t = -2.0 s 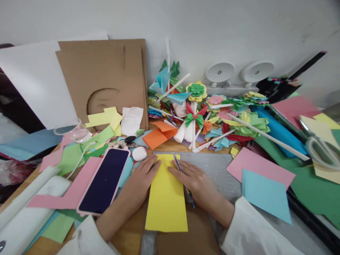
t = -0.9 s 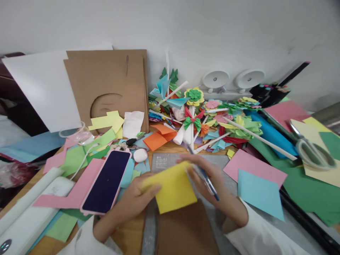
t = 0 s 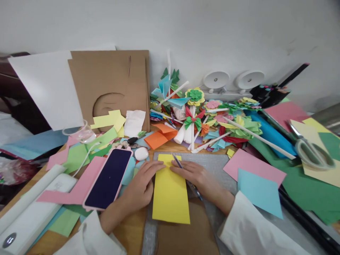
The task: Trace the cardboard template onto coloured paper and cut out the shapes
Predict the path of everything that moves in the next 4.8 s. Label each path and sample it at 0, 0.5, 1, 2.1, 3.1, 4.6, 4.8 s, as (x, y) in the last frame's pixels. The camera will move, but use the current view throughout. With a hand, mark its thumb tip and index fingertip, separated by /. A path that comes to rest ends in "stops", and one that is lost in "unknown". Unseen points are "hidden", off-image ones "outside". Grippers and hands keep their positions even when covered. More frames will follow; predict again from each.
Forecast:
blue pen: (188, 178) (186, 177) (186, 177) (185, 177) (185, 176) (195, 176) (256, 185)
left hand: (152, 180)/(166, 169) (154, 181)/(166, 166) (153, 178)/(164, 167) (152, 176)/(162, 165) (152, 176)/(162, 165) (155, 175)/(165, 167) (155, 174)/(165, 166)
right hand: (184, 175)/(171, 170) (186, 177)/(170, 169) (187, 176)/(170, 168) (187, 175)/(170, 168) (187, 175)/(170, 168) (198, 181)/(179, 169) (245, 188)/(231, 171)

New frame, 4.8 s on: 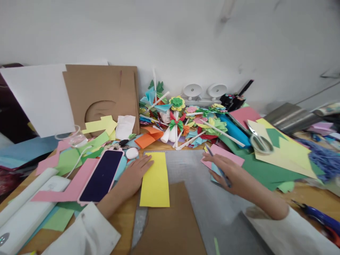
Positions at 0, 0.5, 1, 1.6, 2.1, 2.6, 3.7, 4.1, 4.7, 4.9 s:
yellow rectangular paper strip: (155, 179) (155, 179) (155, 179) (155, 179) (155, 179) (155, 179) (155, 179) (164, 187) (150, 202) (150, 202)
blue pen: (219, 167) (238, 185) (261, 195) (244, 181) (244, 188) (261, 202) (165, 168) (172, 160) (164, 169) (165, 169)
light blue paper square: (217, 172) (225, 169) (220, 173) (218, 165) (212, 162) stops
light green paper square: hidden hidden (219, 178) (219, 178) (220, 178) (229, 185) (152, 159) (158, 152) (153, 160) (153, 160)
left hand: (145, 170)/(154, 163) (146, 169)/(154, 162) (146, 170)/(154, 162) (146, 170)/(154, 162) (146, 170)/(154, 162) (146, 170)/(153, 162) (142, 169)/(146, 159) (147, 181)/(158, 181) (146, 173)/(152, 161) (147, 173)/(152, 161)
right hand: (212, 171)/(203, 160) (235, 182)/(224, 177) (247, 188)/(235, 178) (233, 183)/(229, 171) (235, 187)/(231, 180) (250, 196)/(253, 204) (161, 167)/(157, 170) (167, 159)/(160, 158) (161, 166)/(155, 167) (162, 166)/(156, 168)

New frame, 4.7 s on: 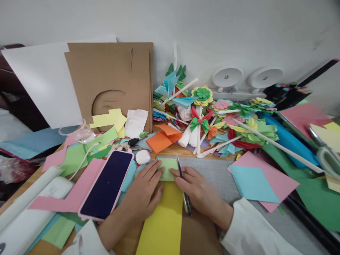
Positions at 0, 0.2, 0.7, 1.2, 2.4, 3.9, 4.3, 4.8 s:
yellow rectangular paper strip: (162, 218) (162, 218) (162, 218) (162, 218) (163, 226) (172, 201) (172, 198) (184, 203)
blue pen: (184, 186) (184, 186) (185, 186) (183, 186) (231, 220) (189, 185) (189, 185) (194, 163)
light green paper square: (168, 169) (168, 169) (169, 169) (168, 169) (271, 197) stops
left hand: (159, 185)/(166, 170) (160, 185)/(166, 169) (159, 184)/(166, 169) (159, 184)/(165, 171) (165, 193)/(172, 184) (159, 184)/(166, 169) (164, 188)/(167, 168) (159, 191)/(171, 176)
right hand: (180, 182)/(171, 180) (181, 181)/(172, 181) (181, 181)/(173, 183) (180, 181)/(173, 183) (228, 216)/(211, 206) (191, 179)/(174, 174) (191, 177)/(176, 173) (192, 178)/(181, 173)

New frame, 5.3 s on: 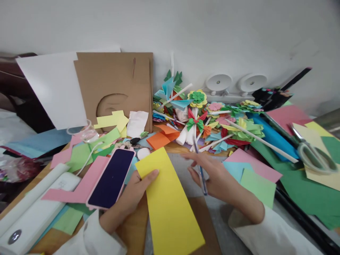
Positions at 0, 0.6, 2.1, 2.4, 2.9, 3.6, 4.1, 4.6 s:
yellow rectangular paper strip: (169, 202) (168, 193) (169, 190) stops
blue pen: (200, 166) (185, 181) (187, 184) (187, 184) (187, 184) (187, 184) (206, 151) (196, 176)
left hand: (159, 170)/(160, 170) (162, 180)/(165, 168) (162, 179)/(167, 165) stops
right hand: (191, 171)/(182, 164) (183, 178)/(173, 174) (186, 180)/(175, 176) (187, 180)/(174, 176) (185, 178)/(176, 176) (185, 179)/(175, 176) (197, 145)/(190, 141) (183, 164)/(179, 167)

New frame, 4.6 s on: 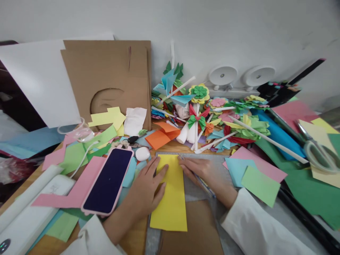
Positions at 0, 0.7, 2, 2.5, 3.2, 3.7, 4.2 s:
blue pen: (198, 178) (194, 185) (194, 184) (204, 146) (198, 147) stops
right hand: (184, 165)/(180, 167) (184, 175)/(181, 175) (183, 175)/(178, 173) (180, 141)/(186, 147) (182, 150)/(190, 152) stops

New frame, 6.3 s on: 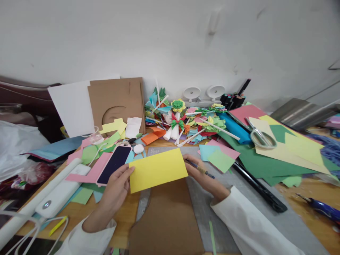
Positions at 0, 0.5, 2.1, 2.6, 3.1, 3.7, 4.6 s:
yellow rectangular paper strip: (158, 170) (161, 174) (251, 186) (211, 205) (176, 221) stops
blue pen: (200, 169) (202, 171) (326, 219) (269, 234) (226, 245) (223, 245) (223, 244)
brown cardboard template with curved notch: (168, 215) (168, 215) (172, 211) (177, 166) stops
left hand: (138, 168)/(135, 165) (145, 178)/(147, 175) (139, 247)/(150, 210) (162, 186)/(160, 169) (138, 209)/(139, 191) (143, 231)/(148, 199) (145, 232)/(149, 200)
right hand: (182, 164)/(180, 163) (186, 160)/(187, 160) (275, 203)/(279, 204) unknown

